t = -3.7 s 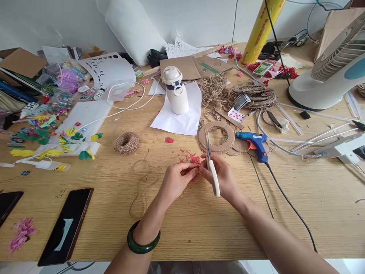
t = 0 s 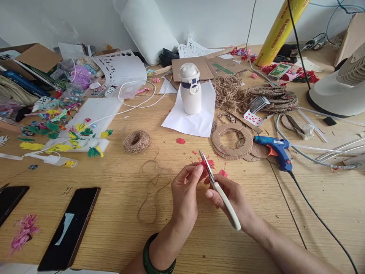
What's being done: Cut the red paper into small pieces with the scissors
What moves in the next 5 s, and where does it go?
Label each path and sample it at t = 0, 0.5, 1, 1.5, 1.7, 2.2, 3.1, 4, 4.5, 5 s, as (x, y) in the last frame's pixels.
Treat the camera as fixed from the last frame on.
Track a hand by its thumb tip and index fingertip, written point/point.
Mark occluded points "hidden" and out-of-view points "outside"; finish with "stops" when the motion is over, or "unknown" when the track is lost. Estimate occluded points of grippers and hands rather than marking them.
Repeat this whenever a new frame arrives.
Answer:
white-handled scissors: (216, 185) (215, 185) (215, 186) (213, 187) (213, 187) (214, 185) (228, 175) (217, 185) stops
small red paper piece: (203, 165) (202, 165) (200, 164) (198, 165) (198, 165) (198, 163) (209, 170) (203, 167) stops
left hand: (202, 165)/(203, 169) (199, 164)/(200, 168) (198, 163)/(199, 167) (196, 162)/(197, 167) (196, 161)/(196, 167) (200, 162)/(201, 164) (211, 169)/(212, 171) (201, 163)/(201, 166) stops
right hand: (202, 195)/(206, 189) (201, 194)/(208, 191) (200, 194)/(208, 191) (199, 195)/(208, 192) (199, 195)/(207, 192) (200, 193)/(207, 190) (211, 178)/(215, 172) (202, 195)/(206, 187) (200, 195)/(206, 188) (201, 195)/(208, 190)

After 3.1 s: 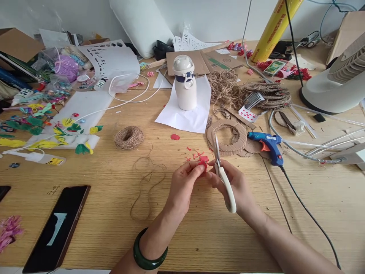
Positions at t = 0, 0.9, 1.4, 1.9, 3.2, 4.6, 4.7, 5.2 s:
white-handled scissors: (221, 170) (211, 180) (209, 181) stops
small red paper piece: (202, 165) (196, 162) (195, 162) (195, 162) (196, 159) (191, 158) stops
left hand: (204, 164)/(205, 166) (195, 159)/(194, 162) stops
right hand: (204, 173)/(209, 167) (195, 190)/(200, 182) stops

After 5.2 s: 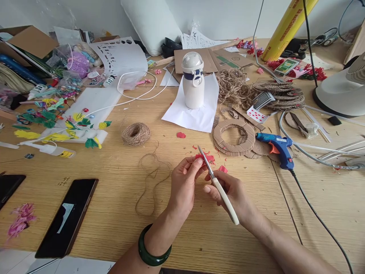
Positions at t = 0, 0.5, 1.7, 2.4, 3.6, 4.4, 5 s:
white-handled scissors: (214, 180) (215, 180) (231, 171) (239, 167) (218, 180) (225, 172) (236, 168)
small red paper piece: (200, 158) (199, 158) (208, 162) (219, 168) (204, 160) (205, 164) (217, 171)
left hand: (201, 157)/(202, 161) (201, 158)/(201, 162) (208, 161)/(209, 164) (219, 169)/(220, 168) (204, 160)/(205, 162) (206, 162)/(207, 164) (216, 168)/(218, 172)
right hand: (200, 187)/(207, 184) (200, 188)/(208, 186) (215, 171)/(216, 166) (224, 165)/(225, 160) (202, 189)/(209, 183) (210, 175)/(211, 170) (220, 167)/(223, 160)

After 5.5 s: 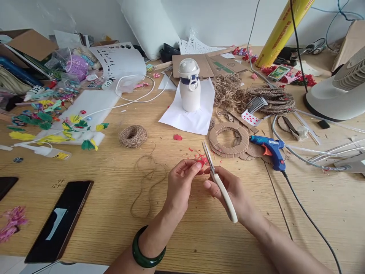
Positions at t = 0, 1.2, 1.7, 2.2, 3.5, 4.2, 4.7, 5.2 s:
white-handled scissors: (216, 177) (211, 181) stops
left hand: (201, 162)/(201, 166) (198, 161)/(197, 166) (197, 162)/(197, 167) (198, 163)/(199, 169) (196, 159)/(196, 165) (195, 158)/(198, 163) (193, 158)/(195, 163) (194, 158)/(194, 162)
right hand: (199, 184)/(204, 176) (196, 190)/(202, 186) (196, 189)/(200, 187) (196, 189)/(203, 188) (195, 189)/(203, 187) (194, 187)/(202, 186) (194, 189)/(202, 186) (194, 191)/(203, 188)

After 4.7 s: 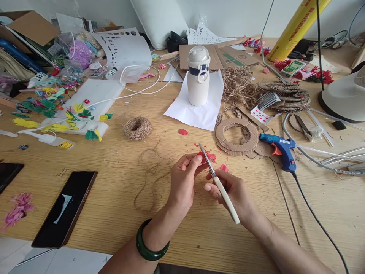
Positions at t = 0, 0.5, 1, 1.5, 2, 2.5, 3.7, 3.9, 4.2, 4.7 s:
white-handled scissors: (216, 180) (217, 180) (218, 178) (234, 168) (232, 168) (240, 166) (233, 169) (226, 174) (223, 178) (222, 179)
small red paper piece: (202, 158) (202, 158) (202, 156) (215, 166) (217, 174) (220, 170) (216, 166) (208, 162) stops
left hand: (201, 154)/(202, 160) (202, 154)/(201, 158) (201, 153)/(200, 156) (215, 164)/(214, 168) (220, 170)/(217, 174) (222, 170)/(219, 169) (216, 165)/(216, 166) (209, 159)/(208, 161) stops
right hand: (201, 186)/(208, 183) (201, 188)/(209, 185) (203, 186)/(212, 186) (216, 171)/(219, 164) (217, 174)/(220, 163) (224, 167)/(227, 159) (217, 170)/(220, 165) (210, 182)/(214, 175) (207, 189)/(212, 181) (207, 191)/(214, 184)

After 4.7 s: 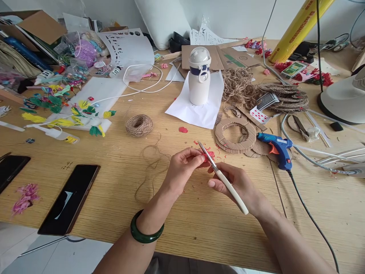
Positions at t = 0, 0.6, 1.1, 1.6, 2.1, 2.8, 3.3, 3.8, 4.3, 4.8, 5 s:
white-handled scissors: (219, 174) (219, 174) (218, 174) (218, 173) (218, 173) (217, 173) (221, 168) (232, 163) stops
small red paper piece: (205, 158) (205, 158) (205, 157) (205, 157) (204, 156) (202, 155) (198, 152) (208, 157) (215, 166) (207, 170) (201, 166)
left hand: (206, 156)/(204, 159) (206, 156)/(205, 159) (206, 156)/(204, 157) (205, 156)/(204, 158) (205, 155)/(203, 157) (203, 153)/(202, 155) (200, 150)/(198, 151) (206, 154)/(207, 156) (213, 162)/(216, 163) (207, 167)/(207, 169) (199, 164)/(199, 165)
right hand: (204, 184)/(211, 179) (204, 185)/(211, 180) (204, 184)/(211, 179) (203, 184)/(210, 179) (203, 182)/(209, 179) (202, 182)/(211, 181) (206, 172)/(213, 174) (215, 165)/(219, 157) (217, 164)/(220, 159) (215, 167)/(219, 160) (214, 167)/(218, 161)

